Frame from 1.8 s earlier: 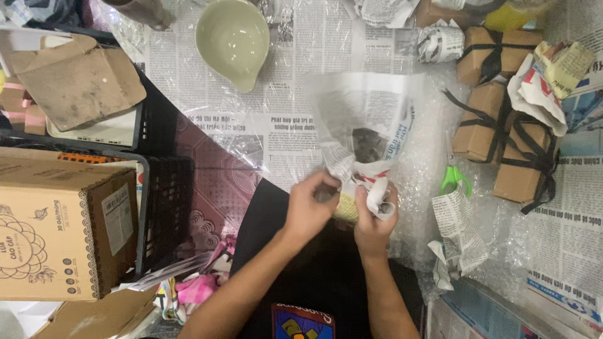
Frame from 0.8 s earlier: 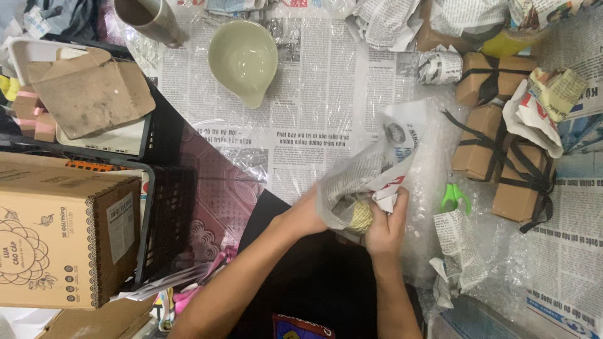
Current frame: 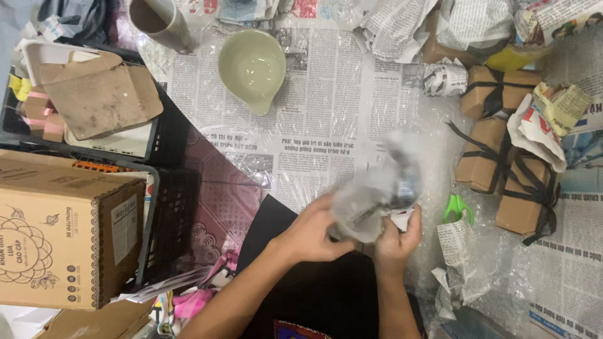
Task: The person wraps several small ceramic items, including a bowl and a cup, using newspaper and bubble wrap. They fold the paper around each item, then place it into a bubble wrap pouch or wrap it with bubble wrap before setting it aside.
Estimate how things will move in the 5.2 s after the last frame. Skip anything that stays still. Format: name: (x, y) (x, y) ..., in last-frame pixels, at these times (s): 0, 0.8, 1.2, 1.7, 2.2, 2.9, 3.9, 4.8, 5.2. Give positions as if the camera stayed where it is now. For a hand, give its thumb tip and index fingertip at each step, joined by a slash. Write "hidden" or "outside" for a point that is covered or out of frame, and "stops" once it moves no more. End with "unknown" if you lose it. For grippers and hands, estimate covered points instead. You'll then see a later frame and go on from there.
newspaper-wrapped ceramic item: (367, 212) (366, 214) (371, 218) (385, 216) (377, 215) (359, 222) (363, 247) (368, 268) (373, 257)
left hand: (350, 243)/(361, 209) (365, 236)/(354, 199) (367, 239)/(366, 211) (359, 245)/(373, 210) (378, 254)/(381, 198) (370, 231)/(373, 210) (372, 291)/(380, 222) (360, 296)/(384, 243) (379, 291)/(383, 227)
right hand: (387, 213)/(402, 197) (385, 216)/(395, 192) (393, 218)/(389, 189) (390, 207)/(394, 186) (387, 229)/(398, 196) (352, 259)/(373, 199) (386, 237)/(367, 217) (398, 240)/(362, 224) (408, 225)/(364, 213)

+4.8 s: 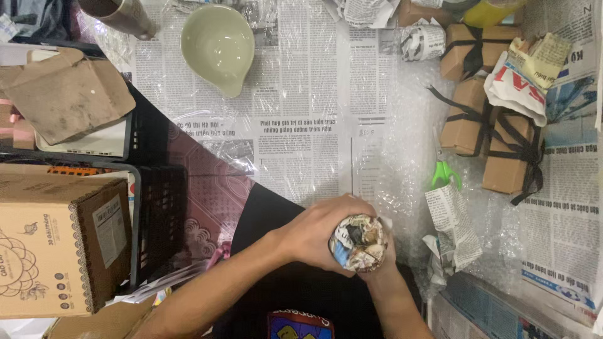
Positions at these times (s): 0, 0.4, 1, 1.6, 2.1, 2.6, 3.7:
newspaper-wrapped ceramic item: (358, 242) (361, 231) (358, 240) (330, 206) (353, 192) (341, 184) (326, 115)
left hand: (352, 271)/(370, 215) (369, 263)/(367, 198) (362, 275)/(372, 212) (332, 186)/(345, 178) (318, 168)/(353, 166) (321, 158)/(344, 161) (286, 89)/(326, 86)
right hand: (386, 212)/(349, 200) (394, 195)/(349, 189) (374, 204)/(356, 200) (310, 224)/(327, 189) (354, 191)/(362, 184) (330, 179)/(338, 180) (321, 126)/(354, 80)

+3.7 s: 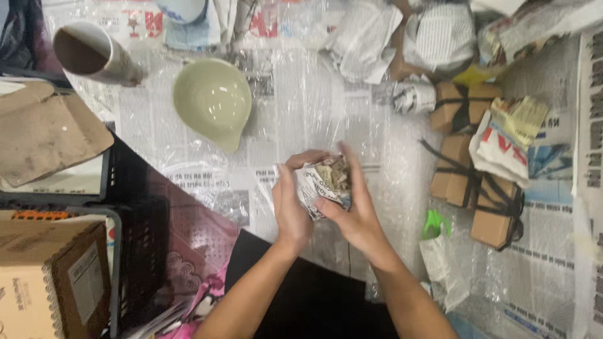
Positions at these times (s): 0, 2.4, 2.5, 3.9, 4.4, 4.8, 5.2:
small clear glass vase: hidden (298, 134) (294, 140) (293, 225) (298, 225) (304, 224) (301, 220)
crumpled newspaper with red letters and yellow patch: (507, 139) (507, 139) (507, 139) (435, 191) (455, 184) (432, 186) (491, 146)
left hand: (282, 164)/(321, 156) (318, 133)/(302, 122) (323, 137)/(293, 113) (309, 233)/(303, 212) (309, 234)/(300, 214) (314, 229)/(308, 211) (314, 222)/(308, 205)

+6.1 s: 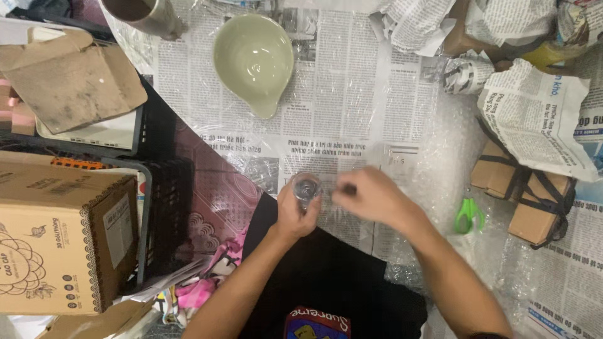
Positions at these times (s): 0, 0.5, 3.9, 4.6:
small clear glass vase: (305, 189) (328, 198) (366, 175) (369, 257)
newspaper piece with light blue panels: hidden hidden (251, 81) (451, 153)
left hand: (319, 193)/(317, 181) (336, 202)/(329, 180) (252, 82)/(229, 71) (402, 164)/(403, 139)
right hand: (333, 194)/(343, 198) (331, 215)/(332, 186) (345, 176)/(347, 169) (375, 272)/(386, 243)

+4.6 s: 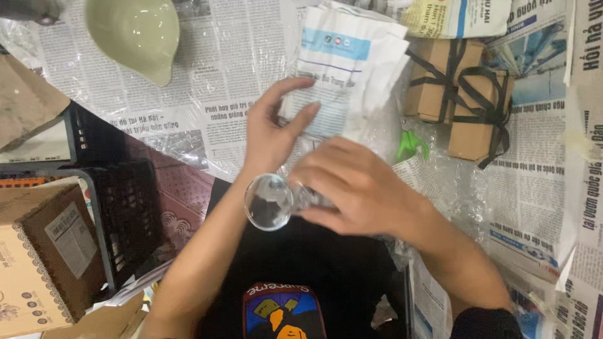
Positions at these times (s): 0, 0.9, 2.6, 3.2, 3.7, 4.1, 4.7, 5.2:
small clear glass vase: (287, 199) (387, 219) (308, 167) (314, 164) (312, 160) (327, 144) (344, 151) (374, 132)
newspaper piece with light blue panels: (347, 75) (506, 36) (491, 28) stops
newspaper piece with green photo and red headline: hidden hidden hidden outside (368, 2) (332, 42) stops
newspaper sheet with blue headline and portrait: hidden hidden hidden outside (312, 30) (284, 64) (275, 152) (287, 142)
left hand: (318, 105)/(313, 80) outside/(448, 1) unknown
right hand: (300, 214)/(299, 180) (363, 228)/(370, 211) (288, 174)/(294, 173) (295, 171)/(300, 160) (293, 171)/(299, 157) (312, 158)/(313, 147) (309, 162)/(316, 148) (340, 132)/(353, 133)

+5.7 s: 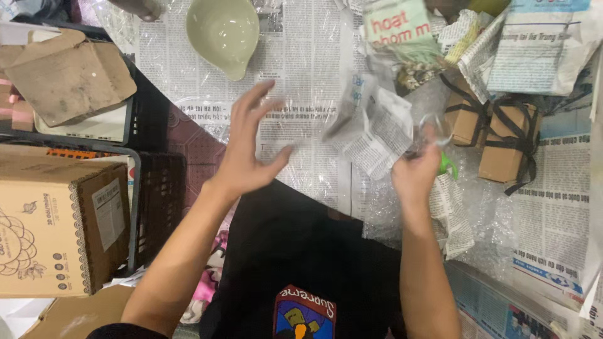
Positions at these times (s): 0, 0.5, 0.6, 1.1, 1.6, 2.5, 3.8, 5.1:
small clear glass vase: (429, 139) (428, 171) (427, 171) (452, 148) (408, 157) (353, 180) (392, 251) hidden
newspaper sheet with blue headline and portrait: (367, 122) (354, 101) (349, 95) (358, 112) (337, 151) (335, 174) (325, 157) (333, 200)
left hand: (296, 153)/(285, 107) (324, 127)/(303, 75) (326, 123)/(305, 70) (309, 135)/(313, 99) (303, 194)/(304, 195) (302, 205)/(290, 194) (310, 208)/(305, 203) (318, 218)/(306, 216)
right hand: (389, 140)/(405, 130) (398, 144)/(408, 153) (396, 146)/(408, 153) (418, 140)/(433, 143) (375, 156)/(388, 156) (338, 187)/(342, 166) (373, 238)/(386, 233) (352, 215)/(352, 202)

